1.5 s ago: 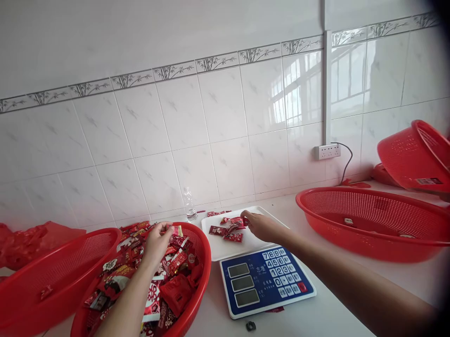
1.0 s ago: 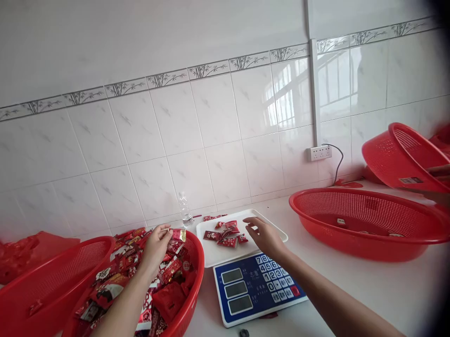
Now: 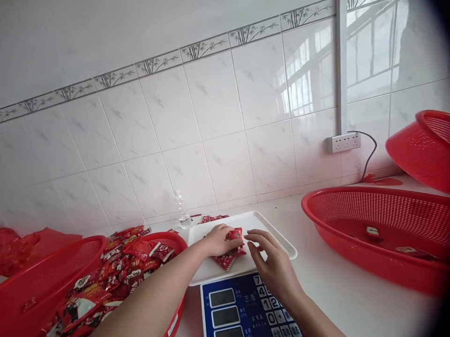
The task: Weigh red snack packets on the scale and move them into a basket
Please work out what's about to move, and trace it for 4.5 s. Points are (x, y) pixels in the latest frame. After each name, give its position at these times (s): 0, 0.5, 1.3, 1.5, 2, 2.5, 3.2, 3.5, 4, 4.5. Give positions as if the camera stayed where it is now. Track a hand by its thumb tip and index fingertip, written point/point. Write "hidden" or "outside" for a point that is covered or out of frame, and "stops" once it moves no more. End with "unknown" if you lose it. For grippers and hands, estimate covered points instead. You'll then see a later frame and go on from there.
bunch of small red snack packets: (231, 249) (228, 248) (233, 240) (229, 239) (223, 244) (240, 240) (224, 228) (224, 227) (234, 231) (223, 223)
left hand: (245, 248)/(242, 235) (233, 274)/(224, 233) (236, 248)/(237, 240) (226, 244)/(235, 236) (220, 243)/(217, 227) (254, 263)/(241, 225) (232, 223)/(231, 224) (230, 217)/(226, 220) (244, 227)/(240, 221) (228, 226)/(229, 219)
right hand: (251, 243)/(242, 239) (243, 253)/(237, 249) (252, 246)/(243, 240) (251, 246)/(245, 237) (251, 246)/(244, 236) (255, 246)/(248, 238) stops

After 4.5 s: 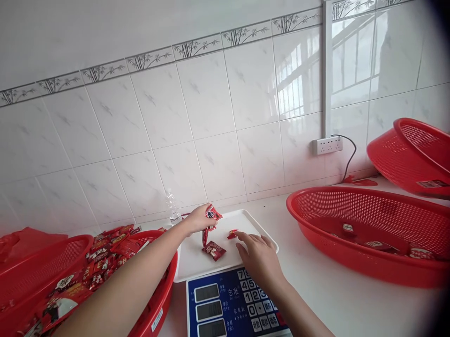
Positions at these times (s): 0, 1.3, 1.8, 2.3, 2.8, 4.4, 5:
bunch of small red snack packets: (211, 221) (210, 243) (217, 240) (228, 234) (221, 231) (324, 226) (324, 226)
left hand: (216, 224)/(217, 217) (204, 261)/(214, 249) (218, 246)/(218, 246) (237, 241)/(231, 238) (228, 235)/(226, 231) (321, 193)/(314, 201) (138, 307)/(151, 268)
right hand: (242, 242)/(234, 236) (219, 261)/(217, 250) (226, 251)/(220, 246) (245, 241)/(237, 233) (245, 242)/(236, 233) (240, 240)/(234, 240) (227, 250)/(221, 247)

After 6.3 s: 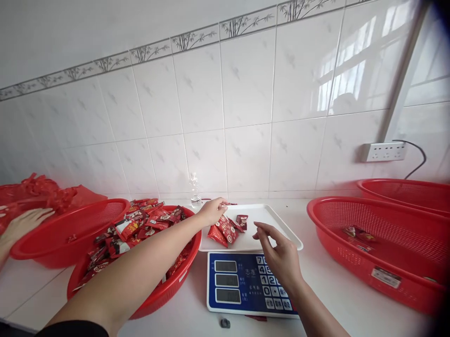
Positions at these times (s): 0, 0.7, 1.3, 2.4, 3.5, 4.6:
large bright red snack packet: (217, 234) (214, 209) (287, 219) (280, 224) stops
dark red patterned snack packet: (227, 229) (236, 235) (242, 242) (231, 241) stops
left hand: (227, 208)/(229, 206) (213, 200)/(216, 190) (260, 235)/(253, 224) (177, 256)/(179, 232) (172, 248)/(183, 240) (239, 228)/(230, 215)
right hand: (259, 230)/(253, 225) (251, 232)/(251, 216) (288, 217)/(286, 215) (279, 221)/(280, 220) (279, 221)/(280, 220) (283, 219)/(283, 219)

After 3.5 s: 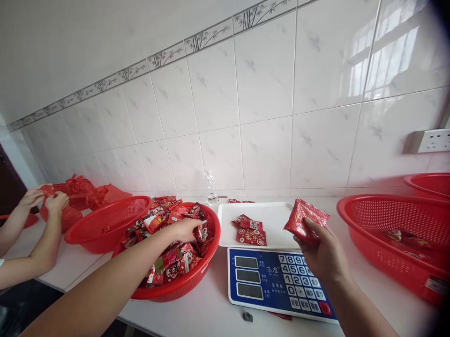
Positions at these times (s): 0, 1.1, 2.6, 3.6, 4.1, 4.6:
large bright red snack packet: (306, 222) (305, 220) (307, 223) (278, 226) (263, 220) (252, 220)
dark red patterned snack packet: (251, 237) (254, 237) (205, 187) hidden hidden hidden
left hand: (193, 241)/(202, 234) (259, 224)/(249, 212) (210, 178)/(205, 180) (171, 198)/(169, 193) (192, 238)/(207, 226) (201, 218)/(194, 219)
right hand: (304, 218)/(305, 217) (309, 216)/(309, 217) (302, 218)/(305, 219) (265, 238)/(267, 220) (262, 233)/(265, 212) (263, 236)/(259, 223)

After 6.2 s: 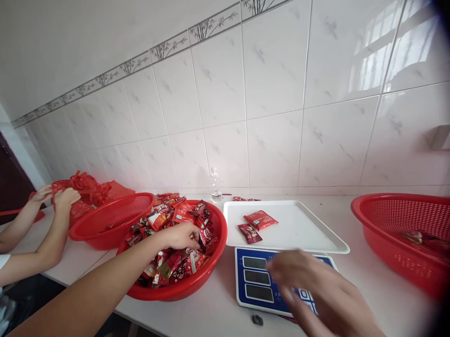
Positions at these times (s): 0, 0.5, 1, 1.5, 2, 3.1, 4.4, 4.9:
handful of small red candy packets: hidden hidden (196, 241) (214, 206) (249, 219) (247, 223) (239, 234) (242, 233)
left hand: (199, 247)/(197, 246) (196, 214)/(192, 217) (186, 248)/(198, 235) (216, 211)/(212, 210) (256, 204)/(250, 205) (218, 222)/(214, 221) (273, 226)/(265, 212) (269, 219)/(264, 219)

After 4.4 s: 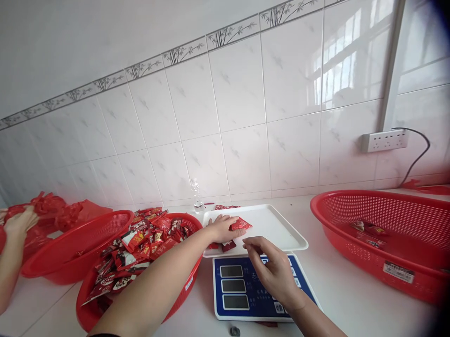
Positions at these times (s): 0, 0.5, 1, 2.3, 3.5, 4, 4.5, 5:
large bright red snack packet: (240, 225) (239, 230) (243, 237) (237, 234) hidden (244, 232) hidden hidden
handful of small red candy packets: (215, 243) (217, 242) (221, 241) (219, 237) (219, 237) (219, 234) (218, 231) (214, 227)
left hand: (245, 231)/(240, 219) (241, 226)/(239, 225) (229, 240)/(229, 221) (255, 315)/(266, 317) (237, 310)/(252, 284) (247, 325)/(260, 298) (251, 328)/(260, 300) (253, 332)/(264, 304)
right hand: (251, 247)/(243, 246) (255, 238)/(250, 236) (249, 237)/(246, 227) (242, 237)/(238, 233) (198, 227)/(194, 215) (208, 240)/(206, 239) (218, 240)/(220, 219) (214, 239)/(215, 228)

